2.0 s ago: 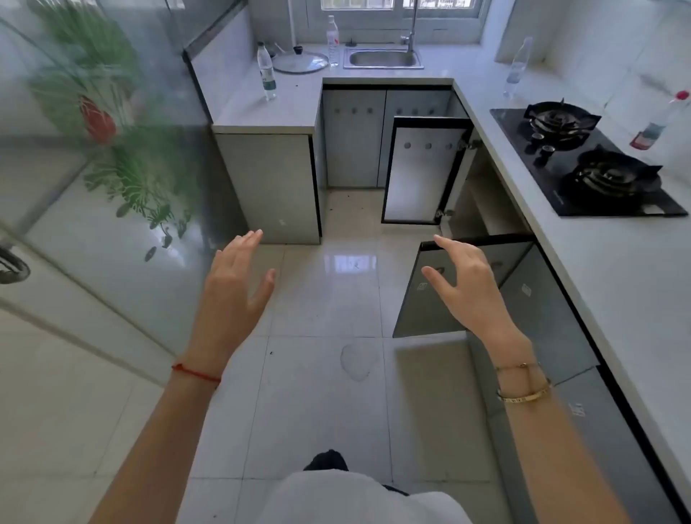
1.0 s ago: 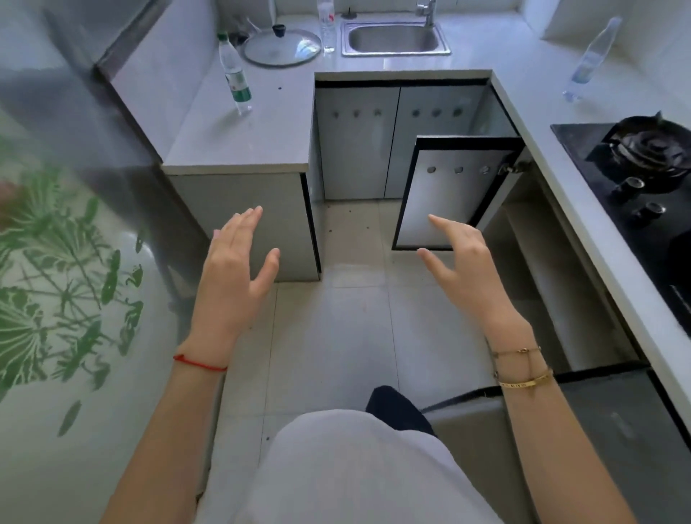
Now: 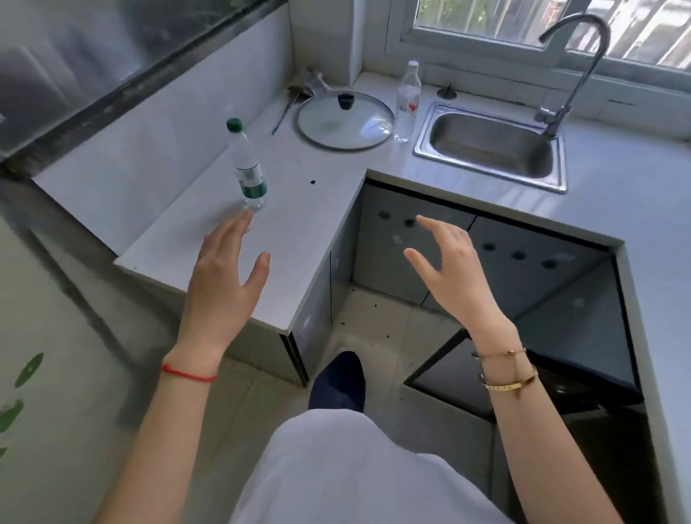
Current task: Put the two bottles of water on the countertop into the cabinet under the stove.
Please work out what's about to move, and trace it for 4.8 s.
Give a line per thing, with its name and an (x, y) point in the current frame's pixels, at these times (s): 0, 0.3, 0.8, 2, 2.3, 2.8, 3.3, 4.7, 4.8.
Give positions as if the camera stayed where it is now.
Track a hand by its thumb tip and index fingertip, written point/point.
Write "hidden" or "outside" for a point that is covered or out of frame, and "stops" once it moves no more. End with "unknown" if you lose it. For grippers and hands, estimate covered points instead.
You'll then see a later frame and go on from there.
green-capped water bottle: (248, 166) (248, 166) (248, 166) (290, 139) (331, 114) (348, 115) (363, 142) (594, 490) (587, 492)
white-capped water bottle with red and white label: (407, 103) (407, 103) (407, 103) (407, 103) (406, 116) (404, 122) (420, 164) outside outside
left hand: (264, 253)/(248, 213) (277, 176)/(261, 145) (275, 143)/(255, 116) (291, 109)/(286, 94) (331, 91)/(329, 74) (353, 95)/(350, 77) (365, 129)/(369, 109) (590, 480)/(605, 484) (584, 483)/(597, 487)
right hand: (410, 250)/(420, 218) (396, 169)/(400, 144) (373, 128)/(376, 109) (400, 74)/(404, 61) (412, 64)/(417, 48) (415, 79)/(414, 69) (432, 116)/(433, 99) outside outside

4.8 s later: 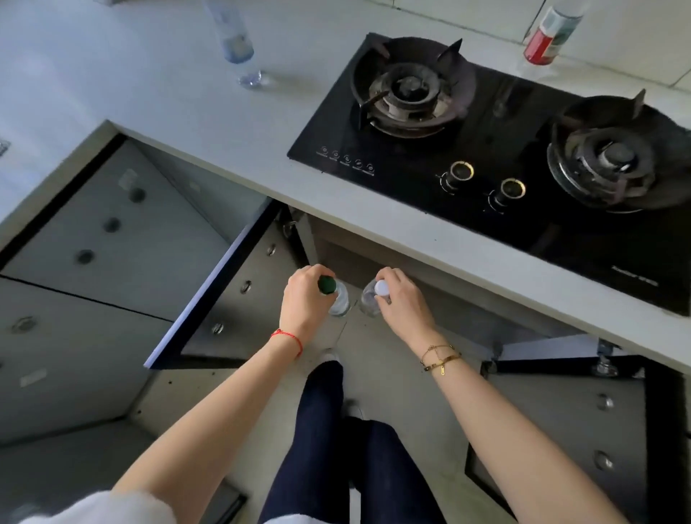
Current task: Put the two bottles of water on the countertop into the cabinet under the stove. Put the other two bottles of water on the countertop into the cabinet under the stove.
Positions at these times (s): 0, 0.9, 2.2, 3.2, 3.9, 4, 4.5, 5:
green-capped water bottle: (335, 294) (338, 268) (344, 269) stops
white-capped water bottle with red and white label: (374, 297) (358, 280) stops
water bottle with pale blue label: (236, 41) (236, 41) (236, 41) (236, 41) (236, 41) (236, 41) (249, 32) outside
left hand: (328, 292)/(333, 281) (338, 266)/(339, 261) (314, 294)/(318, 272) (222, 242)/(208, 196) outside outside outside outside
right hand: (380, 295)/(379, 285) (361, 277)/(361, 267) (366, 294)/(369, 274) (369, 229)/(379, 179) outside outside outside outside

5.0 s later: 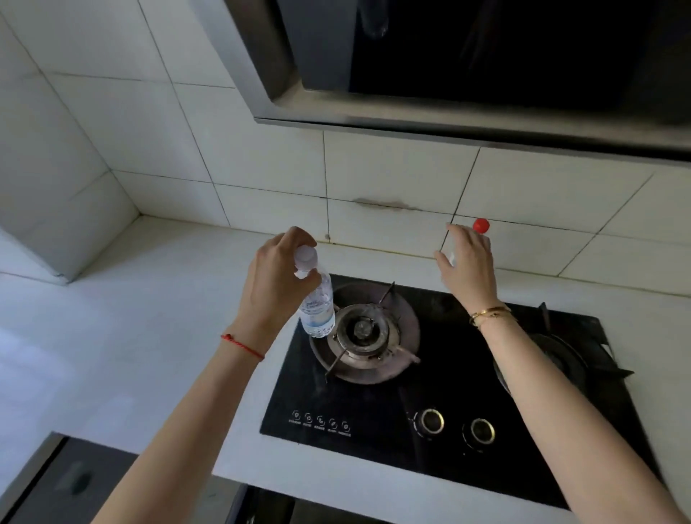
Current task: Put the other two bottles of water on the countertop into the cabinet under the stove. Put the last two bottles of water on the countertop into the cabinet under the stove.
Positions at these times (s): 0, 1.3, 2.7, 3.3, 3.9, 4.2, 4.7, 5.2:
water bottle with pale blue label: (314, 295) (396, 389) (372, 493) (373, 468) (374, 480) stops
red-capped water bottle with red label: (466, 246) (485, 358) (401, 506) (390, 481) (393, 488) stops
left hand: (308, 275)/(311, 251) (421, 412)/(426, 385) (373, 520)/(376, 503) (376, 484)/(379, 476) (378, 506)/(378, 488) outside outside outside
right hand: (440, 252)/(450, 227) (523, 358)/(523, 340) (409, 518)/(404, 506) (396, 484)/(392, 478) (404, 512)/(410, 491) outside outside outside

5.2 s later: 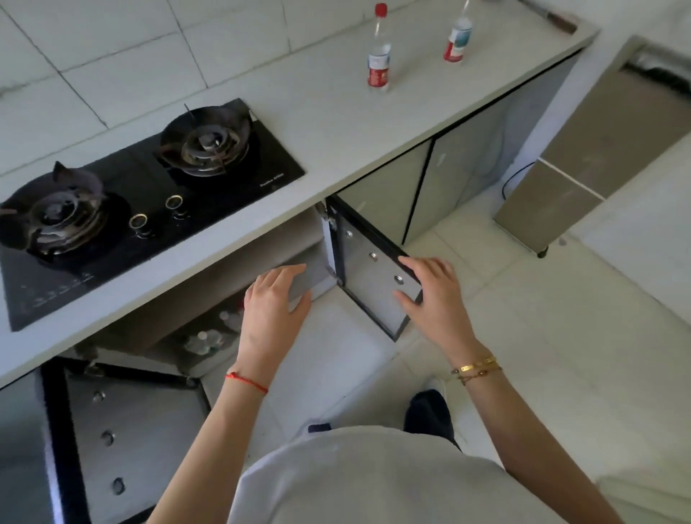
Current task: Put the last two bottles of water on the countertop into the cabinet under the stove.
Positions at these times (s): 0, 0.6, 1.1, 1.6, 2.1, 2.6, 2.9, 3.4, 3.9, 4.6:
red-capped water bottle with red and white label: (379, 50) (379, 50) (379, 50) (379, 50) (379, 50) (384, 48) (393, 44) (460, 65) (554, 160) (569, 349)
red-capped water bottle with blue picture label: (459, 35) (459, 35) (459, 35) (459, 35) (459, 35) (456, 35) (460, 26) (479, 49) (527, 124) (520, 281)
left hand: (307, 293)/(301, 268) (518, 207)/(507, 181) (516, 104)/(510, 80) (470, 24)/(462, 3) outside (384, 19)/(380, 8) (395, 23)/(395, 11) (466, 50)/(465, 32) (567, 152)/(563, 134) (579, 359)/(565, 343)
right hand: (396, 292)/(402, 258) (618, 219)/(626, 190) (604, 107)/(610, 82) (530, 12)/outside outside outside outside (493, 16)/(489, 6) (539, 98)/(534, 94) (524, 268)/(514, 262)

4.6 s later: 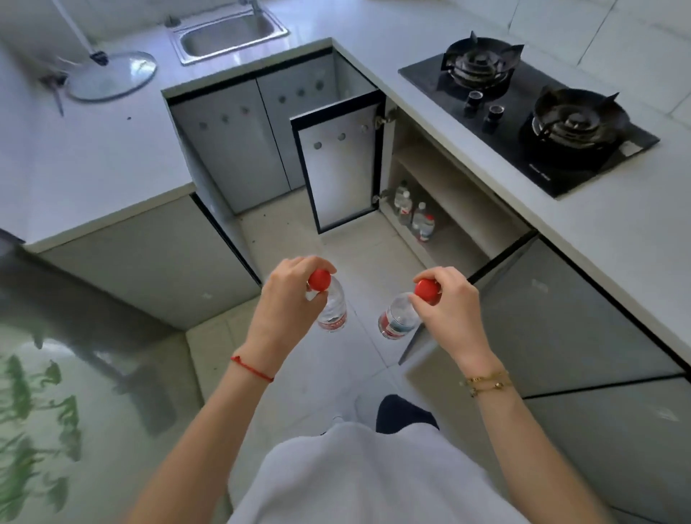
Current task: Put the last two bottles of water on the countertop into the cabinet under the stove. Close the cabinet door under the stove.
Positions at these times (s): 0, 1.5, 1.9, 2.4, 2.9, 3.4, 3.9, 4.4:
red-capped water bottle with red and white label: (329, 300) (432, 219) (438, 235) (434, 243) (428, 240) stops
red-capped water bottle with blue picture label: (404, 312) (447, 235) (448, 249) (443, 252) (436, 249) stops
grey cabinet door with black frame and round vents: (341, 164) (341, 164) (341, 164) (341, 164) (341, 164) (341, 164) (341, 164) (323, 166)
left hand: (318, 292)/(331, 271) (430, 215)/(436, 213) (437, 233)/(444, 230) (434, 239)/(442, 238) (430, 238)/(440, 228) (376, 207)/(379, 197) (318, 174)/(314, 164) (306, 168)/(293, 152)
right hand: (411, 295)/(416, 281) (452, 233)/(454, 229) (451, 247)/(454, 244) (448, 250)/(453, 247) (442, 241)/(451, 236) (392, 195)/(399, 186) (326, 149)/(327, 133) (293, 138)/(290, 120)

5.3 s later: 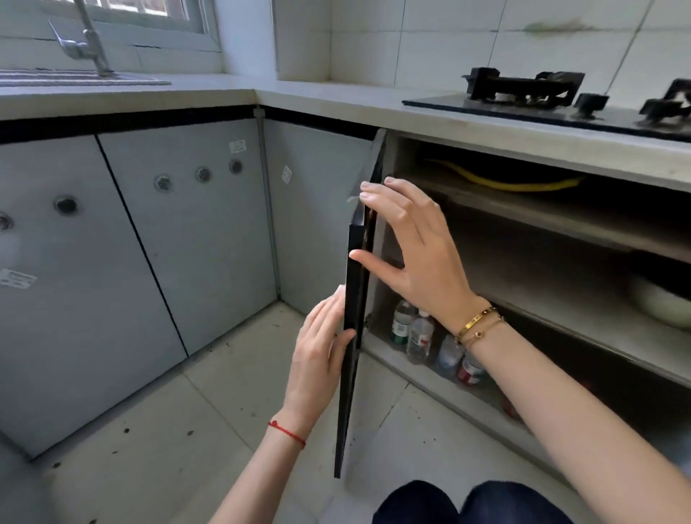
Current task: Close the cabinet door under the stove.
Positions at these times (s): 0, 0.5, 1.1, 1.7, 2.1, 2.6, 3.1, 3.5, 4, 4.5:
grey cabinet door with black frame and round vents: (358, 303) (420, 288) (432, 271) (432, 262) (428, 275) stops
grey cabinet door with black frame and round vents: outside outside outside outside outside outside outside outside (677, 491) (642, 403)
left hand: (349, 327)/(345, 291) (498, 336)/(490, 286) (544, 300)/(545, 262) (534, 297)/(539, 261) (549, 302)/(559, 267) outside unknown
right hand: (354, 244)/(370, 193) (540, 247)/(570, 199) (593, 215)/(624, 172) (598, 212)/(632, 172) (666, 278)/outside outside unknown

